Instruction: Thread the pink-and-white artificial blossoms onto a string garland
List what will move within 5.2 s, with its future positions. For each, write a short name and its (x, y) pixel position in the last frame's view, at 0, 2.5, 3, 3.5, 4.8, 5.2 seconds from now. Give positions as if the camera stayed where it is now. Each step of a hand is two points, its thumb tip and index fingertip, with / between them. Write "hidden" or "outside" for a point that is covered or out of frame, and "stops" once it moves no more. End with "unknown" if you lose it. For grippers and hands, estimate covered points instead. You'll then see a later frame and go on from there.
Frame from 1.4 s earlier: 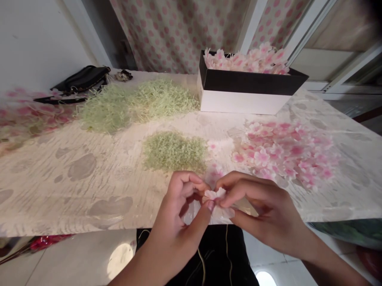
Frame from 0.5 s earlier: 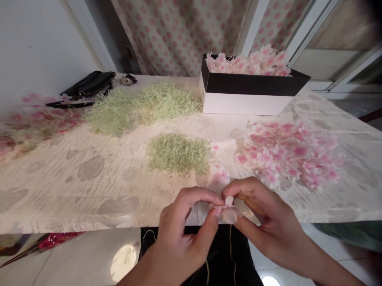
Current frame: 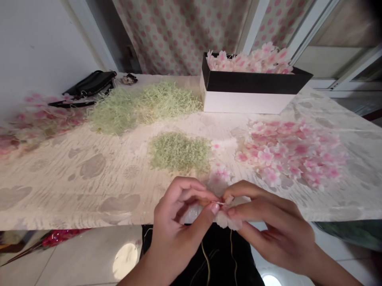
pink-and-white blossom: (228, 216) (268, 194) (258, 191) (249, 188) (246, 254) (227, 247)
thin green forked stem: hidden hidden (166, 96) (180, 120) (238, 234) (223, 217)
left hand: (215, 205)/(209, 195) (176, 106)/(180, 109) (174, 100)/(173, 102) (186, 122)/(182, 123) (244, 245)/(235, 241) (214, 233)/(227, 234)
right hand: (238, 214)/(233, 226) (266, 192)/(265, 195) unknown

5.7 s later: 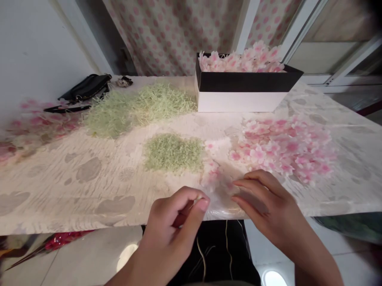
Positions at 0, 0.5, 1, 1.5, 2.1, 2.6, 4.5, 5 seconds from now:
pink-and-white blossom: (233, 187) (239, 185) (220, 196) (218, 184) (219, 185) (219, 184) hidden hidden
left hand: (203, 201)/(207, 210) (196, 190)/(201, 190) (204, 209)/(216, 194) (218, 189)/(216, 203) (219, 193)/(210, 212) (221, 196)/(214, 212) unknown
right hand: (239, 196)/(233, 189) (245, 187)/(240, 185) (223, 202)/(227, 206) (223, 196)/(225, 198) (225, 192)/(222, 174) (227, 193)/(226, 171) (213, 155)/(218, 167) (227, 182)/(218, 182)

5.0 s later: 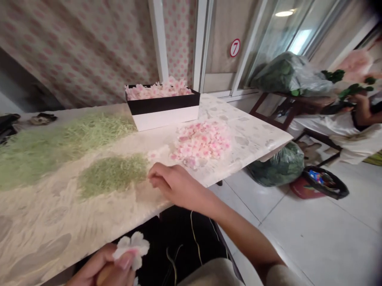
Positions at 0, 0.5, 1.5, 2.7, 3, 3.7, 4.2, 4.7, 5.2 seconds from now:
pink-and-white blossom: hidden hidden (178, 277) outside outside outside (175, 284) outside outside
right hand: (154, 180)/(148, 183) (178, 246)/(170, 254) (179, 283)/(175, 282) outside outside outside (180, 277)/outside outside outside

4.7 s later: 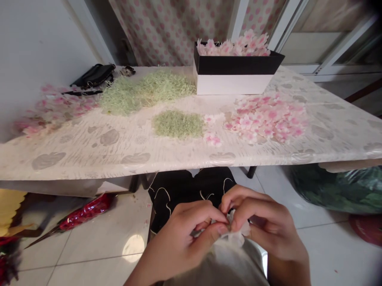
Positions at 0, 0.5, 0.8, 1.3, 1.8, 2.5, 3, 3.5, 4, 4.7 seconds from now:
pink-and-white blossom: hidden hidden hidden (214, 227) (227, 227) (198, 236) hidden hidden hidden hidden
thin green forked stem: hidden hidden hidden (219, 198) (222, 207) (204, 206) hidden hidden hidden hidden
pink-and-white blossom: (238, 232) (238, 231) (237, 213) (232, 186) (225, 188) (215, 210) hidden hidden hidden hidden
pink-and-white blossom: (212, 139) (212, 139) (212, 139) (212, 139) (212, 139) (212, 139) (212, 139) (223, 127) (227, 128) (212, 127)
left hand: (222, 225)/(230, 232) (222, 229)/(226, 237) (220, 209)/(233, 212) (216, 203)/(223, 201) (221, 214)/(227, 207) (201, 185)/(203, 197) unknown
right hand: (234, 227)/(233, 237) (231, 224)/(235, 236) (238, 213)/(240, 216) (233, 183)/(234, 187) (223, 185)/(226, 188) (210, 210)/(212, 210) (219, 143)/(215, 141) (227, 131)/(221, 123) (230, 129)/(228, 122) (213, 126)/(214, 124)

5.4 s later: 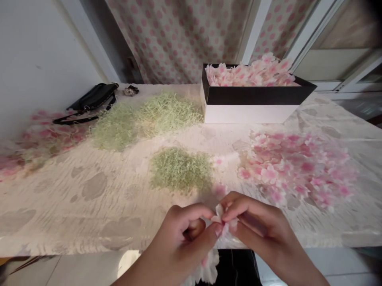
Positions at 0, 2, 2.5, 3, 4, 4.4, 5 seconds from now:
pink-and-white blossom: (206, 267) (202, 271) (212, 263) (228, 274) outside outside hidden
pink-and-white blossom: (222, 220) (210, 235) (218, 221) (230, 229) (247, 267) (249, 261) (246, 210)
left hand: (220, 222)/(217, 243) (206, 231)/(201, 263) (214, 221)/(213, 245) (226, 240)/(232, 256) (229, 242)/(225, 257) (238, 240)/(236, 255) (213, 214)/(223, 213)
right hand: (228, 221)/(227, 228) (227, 171)/(224, 176) (230, 224)/(235, 230) (232, 234)/(237, 236) (244, 262)/(249, 276) (241, 249)/(252, 267) (242, 205)/(253, 210)

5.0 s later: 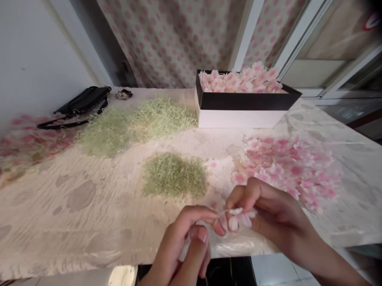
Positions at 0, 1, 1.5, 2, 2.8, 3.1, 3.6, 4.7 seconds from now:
pink-and-white blossom: (215, 196) (215, 196) (215, 196) (215, 196) (235, 215) (231, 219) (224, 218) (208, 227)
left hand: (207, 224)/(218, 222) (164, 198)/(175, 186) unknown
right hand: (237, 213)/(247, 218) (243, 59)/(242, 63) (222, 147)/(216, 151) (220, 163)/(220, 165) (239, 214)/(241, 210) (228, 213)/(235, 219) (227, 214)/(219, 207) (227, 187)/(220, 186)

